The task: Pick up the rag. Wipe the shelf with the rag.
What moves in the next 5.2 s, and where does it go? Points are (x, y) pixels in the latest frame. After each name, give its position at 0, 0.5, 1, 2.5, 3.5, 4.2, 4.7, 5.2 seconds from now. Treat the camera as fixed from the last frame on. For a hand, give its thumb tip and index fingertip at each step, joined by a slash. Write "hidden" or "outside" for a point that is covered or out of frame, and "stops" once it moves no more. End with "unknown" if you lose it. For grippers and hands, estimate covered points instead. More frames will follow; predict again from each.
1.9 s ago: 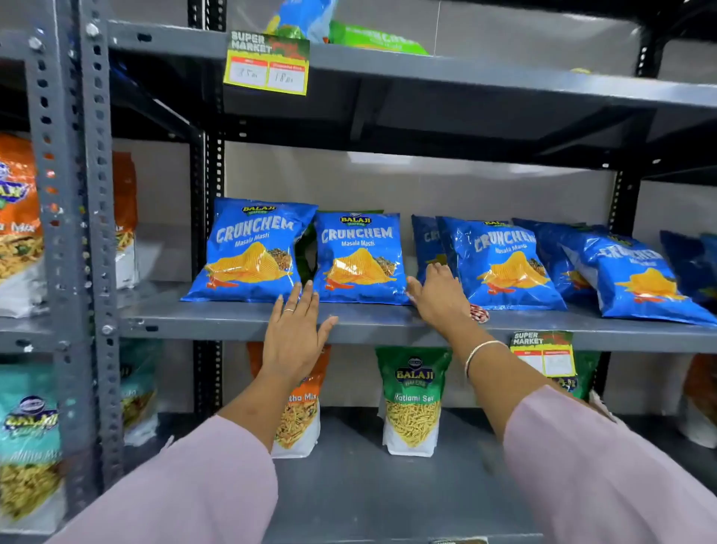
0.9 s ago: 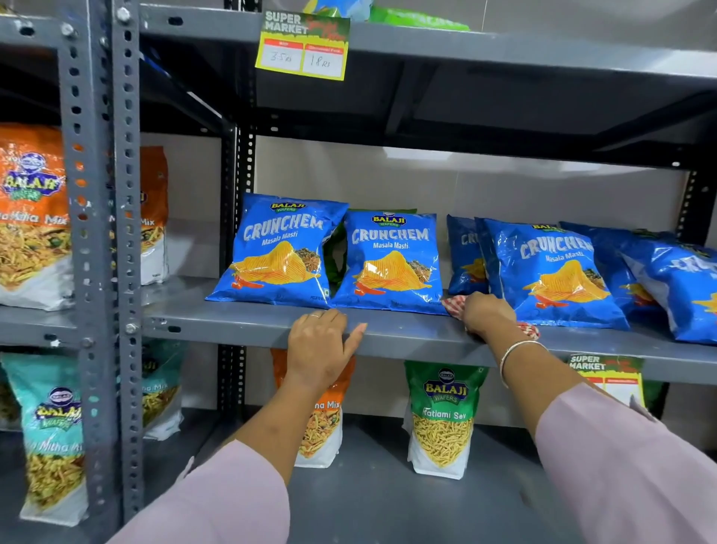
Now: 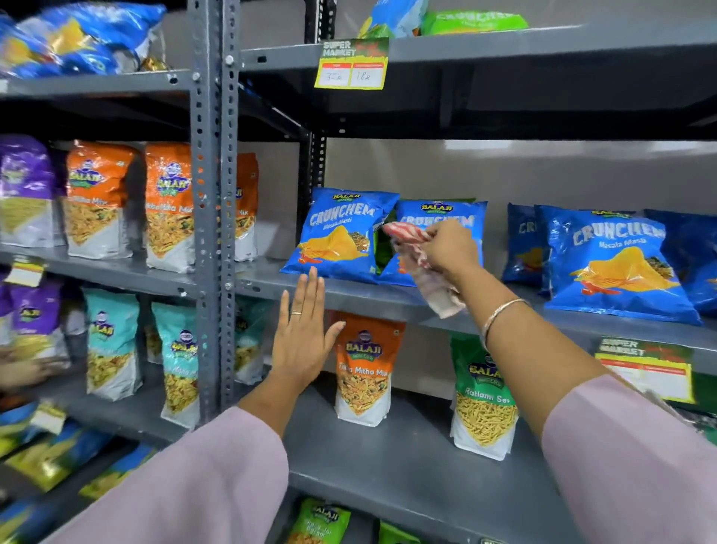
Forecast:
red and white checked rag: (423, 265) (287, 368) (309, 417) (299, 412) (275, 402) (291, 412) (334, 436) (345, 451)
left hand: (341, 313)/(315, 280) (241, 339)/(222, 306) (242, 333)/(227, 303) (244, 336)/(235, 304) (238, 337)/(224, 308) (243, 334)/(227, 306) (243, 336)/(232, 305) (297, 408)/(290, 368)
right hand: (415, 247)/(417, 252) (299, 357)/(292, 355) (318, 398)/(317, 395) (292, 422)/(302, 405) (272, 401)/(276, 385) (291, 416)/(283, 413) (326, 451)/(336, 422) (335, 472)/(350, 442)

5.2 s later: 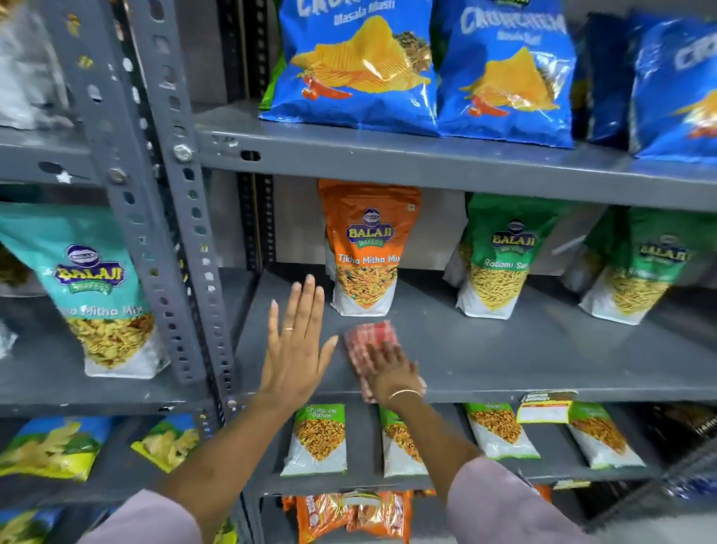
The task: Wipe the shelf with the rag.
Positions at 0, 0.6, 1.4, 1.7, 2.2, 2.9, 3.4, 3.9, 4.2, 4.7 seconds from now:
red and white checked rag: (375, 353) (473, 346) (419, 287) (411, 284) (435, 385) (493, 343) (484, 344) (466, 351) (465, 350) (531, 345)
left hand: (333, 331)/(314, 283) (396, 367)/(365, 367) (389, 370)/(366, 360) (390, 366)/(366, 361) (386, 374)/(364, 368) (387, 375)/(365, 361) (383, 378)/(362, 366) (393, 376)/(369, 356) (399, 365)/(371, 357) (545, 359)/(504, 368)
right hand: (369, 376)/(372, 341) (462, 357)/(469, 333) (398, 294)/(419, 283) (401, 291)/(402, 276) (458, 392)/(434, 382) (484, 355)/(486, 336) (481, 360)/(481, 336) (463, 363)/(462, 344) (460, 368)/(458, 341) (551, 367)/(524, 342)

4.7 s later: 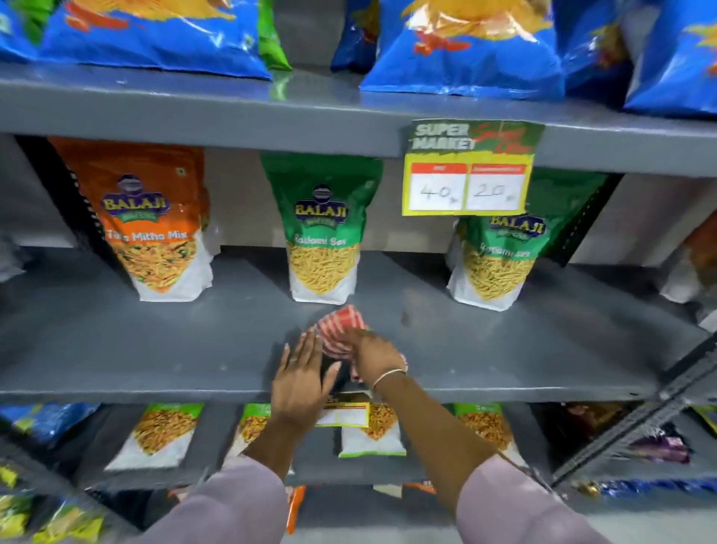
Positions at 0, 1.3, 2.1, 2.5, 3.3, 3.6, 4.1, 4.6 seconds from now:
red and white checked rag: (344, 337) (383, 275) (417, 330) (410, 397) (458, 339) (393, 336) (357, 359) (372, 338)
left hand: (334, 354)/(313, 362) (339, 370)/(322, 359) (341, 367)/(321, 338) (336, 366)/(322, 340) (340, 366)/(323, 337) (336, 370)/(317, 340) (300, 371)/(283, 356) (299, 373)/(284, 361)
right hand: (359, 362)/(341, 332) (381, 286)/(381, 270) (422, 344)/(416, 320) (425, 397)/(404, 389) (431, 356)/(452, 315) (389, 352)/(392, 323) (383, 376)/(356, 358) (368, 356)/(372, 330)

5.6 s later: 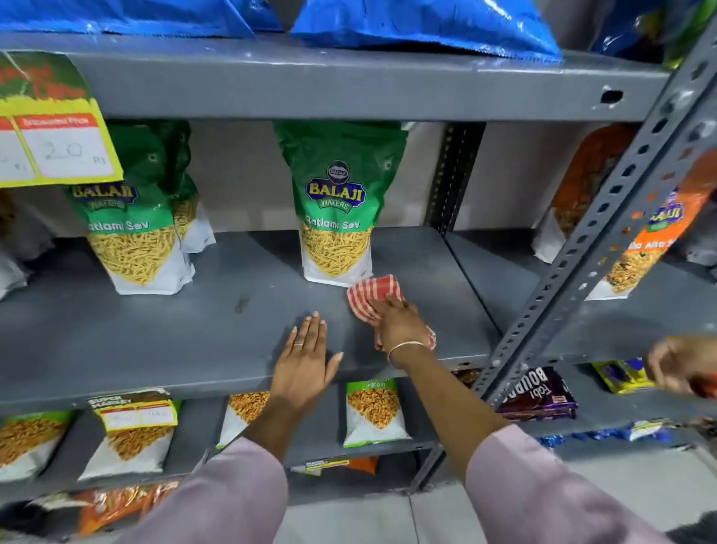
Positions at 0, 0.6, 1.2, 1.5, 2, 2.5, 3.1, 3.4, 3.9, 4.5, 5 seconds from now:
red and white checked rag: (379, 305) (457, 281) (430, 252) (404, 240) (402, 303) (454, 301) (426, 324) (414, 311) (417, 295) (432, 257) (397, 240)
left hand: (338, 340)/(314, 341) (340, 340)/(319, 338) (337, 349)/(318, 331) (334, 337)/(319, 336) (335, 356)/(317, 339) (336, 355)/(316, 342) (334, 355)/(316, 341) (335, 355)/(318, 341) (337, 349)/(318, 337) (335, 349)/(320, 327) (335, 354)/(320, 336)
right hand: (383, 331)/(374, 300) (435, 288)/(462, 271) (408, 253)/(435, 235) (401, 246)/(406, 234) (413, 312)/(403, 296) (456, 303)/(453, 294) (422, 323)/(411, 318) (411, 332)/(411, 300) (415, 313)/(418, 289) (412, 269)/(421, 240) (386, 257)/(381, 238)

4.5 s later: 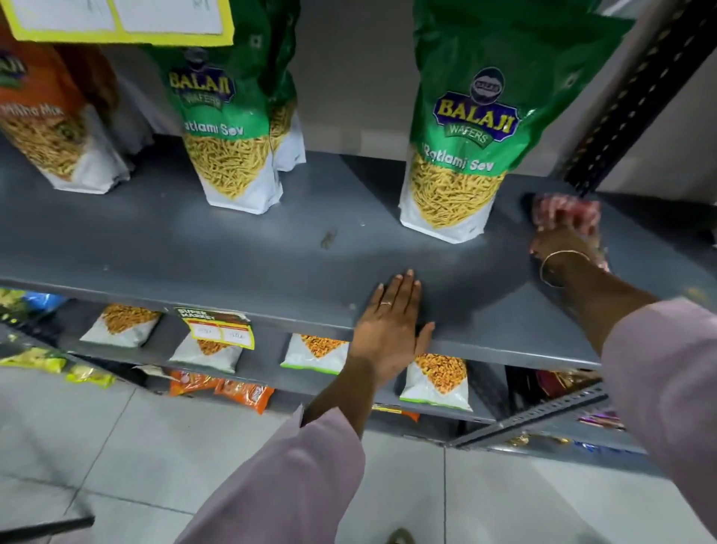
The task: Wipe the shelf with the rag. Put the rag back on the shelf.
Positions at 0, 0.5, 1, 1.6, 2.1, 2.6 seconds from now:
red and white checked rag: (567, 224) (521, 194) (516, 242) (470, 346) (396, 257) hidden
left hand: (428, 316)/(410, 284) (426, 320)/(408, 293) (425, 320)/(409, 292) (418, 282)/(409, 277) (388, 208)/(373, 204) unknown
right hand: (535, 236)/(556, 199) (501, 213)/(499, 187) (505, 248)/(505, 212) (486, 348)/(463, 333) (400, 247)/(413, 215) unknown

